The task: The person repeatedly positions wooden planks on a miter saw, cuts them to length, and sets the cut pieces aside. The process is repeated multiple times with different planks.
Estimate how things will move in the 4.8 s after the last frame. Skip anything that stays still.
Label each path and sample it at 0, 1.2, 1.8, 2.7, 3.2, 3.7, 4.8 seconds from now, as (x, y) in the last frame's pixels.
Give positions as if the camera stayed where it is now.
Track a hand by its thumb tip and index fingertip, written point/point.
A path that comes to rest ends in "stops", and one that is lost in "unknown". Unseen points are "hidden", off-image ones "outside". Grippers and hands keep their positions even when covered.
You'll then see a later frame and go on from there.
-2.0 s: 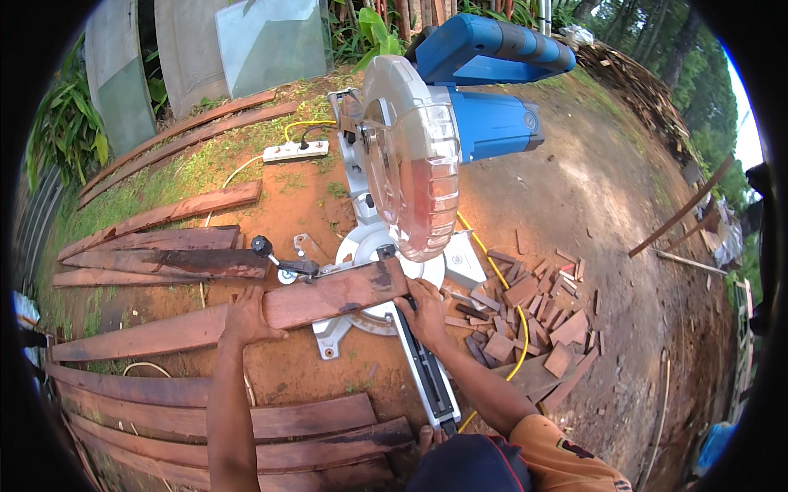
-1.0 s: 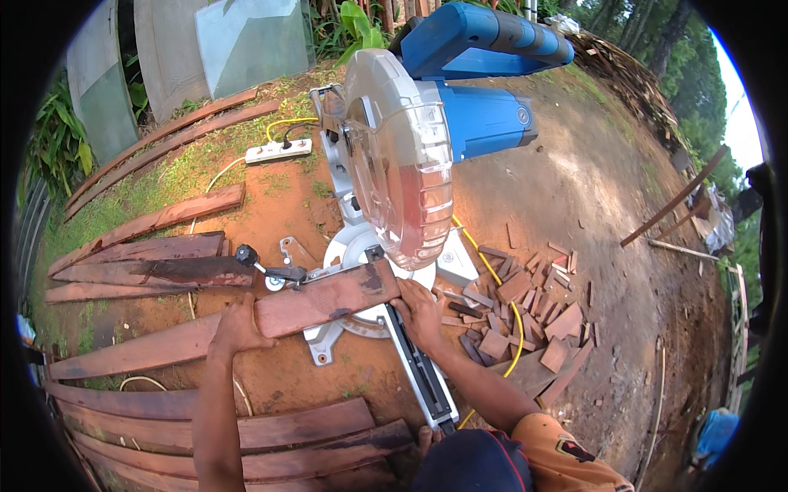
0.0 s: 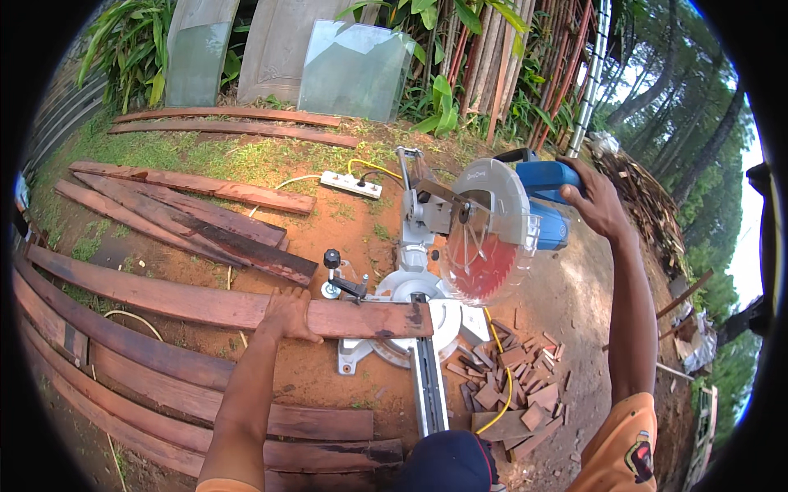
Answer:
reddish wooden plank: (197, 304) (186, 297) (182, 298) (187, 297) (199, 302) (222, 307) (175, 382)
blue miter saw: (490, 228) (473, 374) (469, 355) (456, 303) (483, 233) stops
left hand: (317, 342)/(305, 298) (326, 339)/(313, 295) (329, 338)/(318, 301) (329, 336)/(317, 302) (324, 338)/(313, 295) (313, 342)/(300, 295) (165, 381)/(181, 384)
right hand: (559, 189)/(564, 158) (509, 429)/(522, 399) (524, 406)/(529, 390) (516, 342)/(518, 317) (530, 375)/(542, 362) (423, 336)/(431, 334) (527, 424)/(524, 386)

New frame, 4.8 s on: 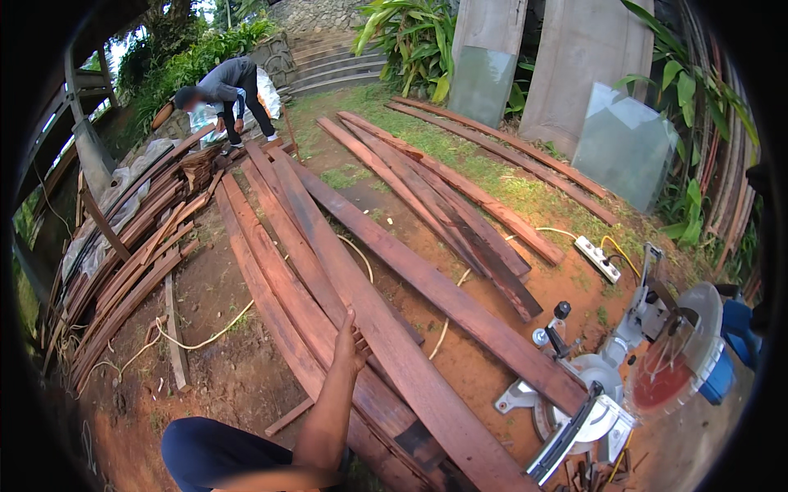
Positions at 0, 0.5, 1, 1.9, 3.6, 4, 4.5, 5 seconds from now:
reddish wooden plank: (369, 314) (419, 329) (458, 321) (437, 196) (436, 180) stops
wooden plank with black end patch: (316, 318) (316, 318) (316, 318) (316, 318) (350, 341) (358, 328) (390, 331) (441, 341)
left hand: (354, 309)/(361, 321) (444, 370)/(456, 370) (447, 296)/(455, 296) (345, 316)/(359, 318) (361, 365)/(382, 358) (363, 351)/(383, 345) (386, 346)/(405, 340) (385, 294)/(393, 294)

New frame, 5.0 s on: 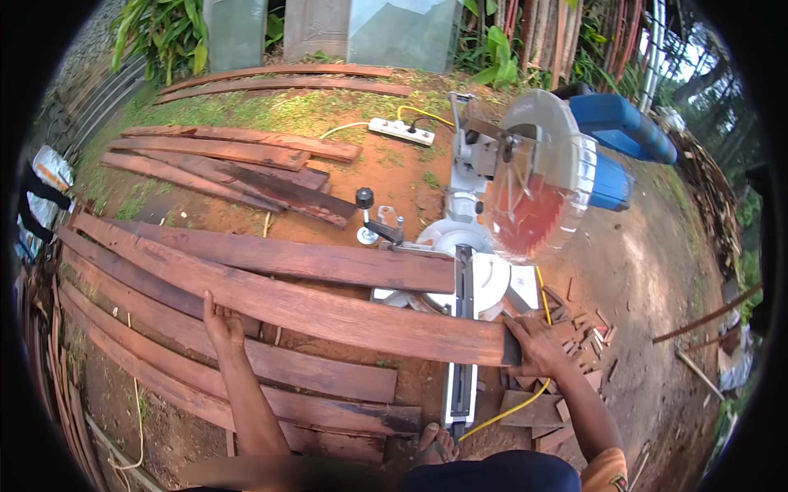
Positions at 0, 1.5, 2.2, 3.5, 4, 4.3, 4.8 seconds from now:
wooden plank with black end patch: (271, 301) (277, 250) (269, 250) (266, 250) (248, 250) (252, 250) (219, 246)
blue miter saw: (539, 172) (539, 172) (539, 172) (537, 178) (527, 281) (504, 347) (501, 356)
left hand: (204, 290)/(215, 284) (346, 296)/(344, 243) (302, 286)/(306, 238) (365, 294)/(359, 248) (372, 295)/(369, 246) (367, 298)/(366, 245) (345, 287)/(342, 247)
right hand: (508, 373)/(510, 320) (472, 299)/(509, 283) (440, 294)/(472, 277) (641, 135)/(646, 97) (600, 336)/(606, 300) (547, 420)/(561, 390) (547, 426)/(557, 406)

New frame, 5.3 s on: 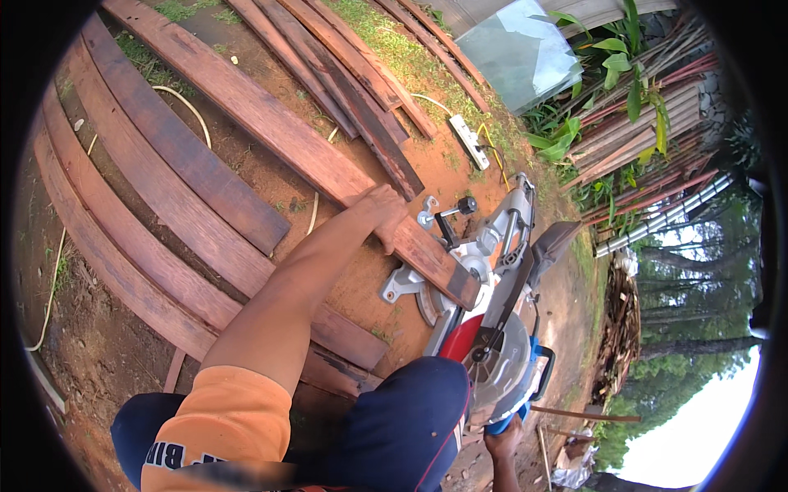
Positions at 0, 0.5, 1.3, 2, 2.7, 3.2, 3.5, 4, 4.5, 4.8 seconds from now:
wooden plank with black end patch: (277, 123) (285, 131) (283, 134) (298, 162) (253, 237) (257, 231) (292, 188) (324, 178) (309, 73) (305, 73)
blue miter saw: (499, 357) (506, 320) (575, 274) stops
left hand: (381, 251)/(387, 220) (386, 252)/(390, 223) (380, 251)/(394, 212) (347, 251)/(370, 208) (243, 198)/(213, 183) (352, 310)/(358, 305) (392, 323)/(397, 319) (327, 191)/(329, 183) (285, 200)/(290, 200) (310, 209)/(318, 210)
right hand: (488, 422)/(501, 410) (509, 387)/(520, 375) (495, 412)/(514, 404) (431, 399)/(449, 390) (449, 415)/(462, 379) unknown

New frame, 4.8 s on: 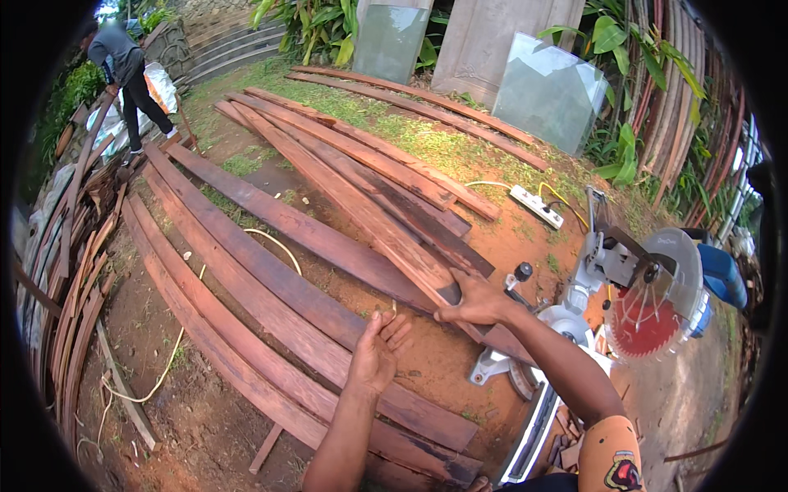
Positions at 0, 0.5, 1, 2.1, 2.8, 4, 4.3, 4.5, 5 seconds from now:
wooden plank with black end patch: (351, 203) (364, 264) (358, 273) (354, 138) stops
wide reddish wooden plank: (271, 314) (271, 314) (271, 314) (284, 329) (273, 332) (326, 334) (329, 318) (350, 286) (420, 285)
left hand: (371, 310)/(388, 310) (362, 291)/(385, 292) (398, 320)/(402, 320) (305, 332)/(303, 333) (280, 338)/(288, 341) (314, 341)/(326, 324) (284, 294)/(299, 281) (310, 285)/(318, 276) (328, 331)/(338, 317)
right hand: (435, 319)/(453, 273) (478, 441)/(502, 375) (488, 471)/(521, 427) (444, 427)/(442, 393) (461, 446)/(470, 420) (580, 489)/(598, 465) (562, 481)/(585, 427) (557, 429)/(572, 386) (526, 368)/(541, 331)

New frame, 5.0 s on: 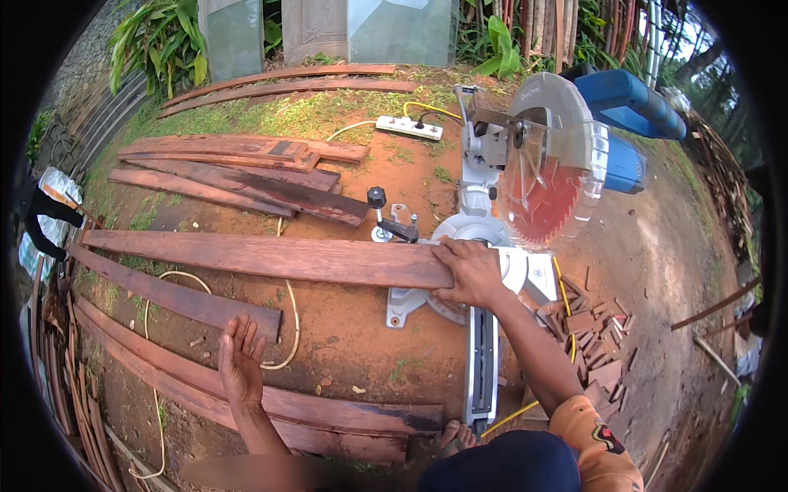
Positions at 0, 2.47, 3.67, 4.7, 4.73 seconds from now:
wide reddish wooden plank: (277, 257) (237, 254) (260, 255) (238, 248) (238, 251)
blue miter saw: (554, 160) hidden (524, 348) (549, 305) (549, 303)
left hand: (223, 334)/(235, 317) (377, 292)/(366, 245) (353, 288)/(345, 242) (361, 284)/(358, 238) (362, 284)/(359, 238)

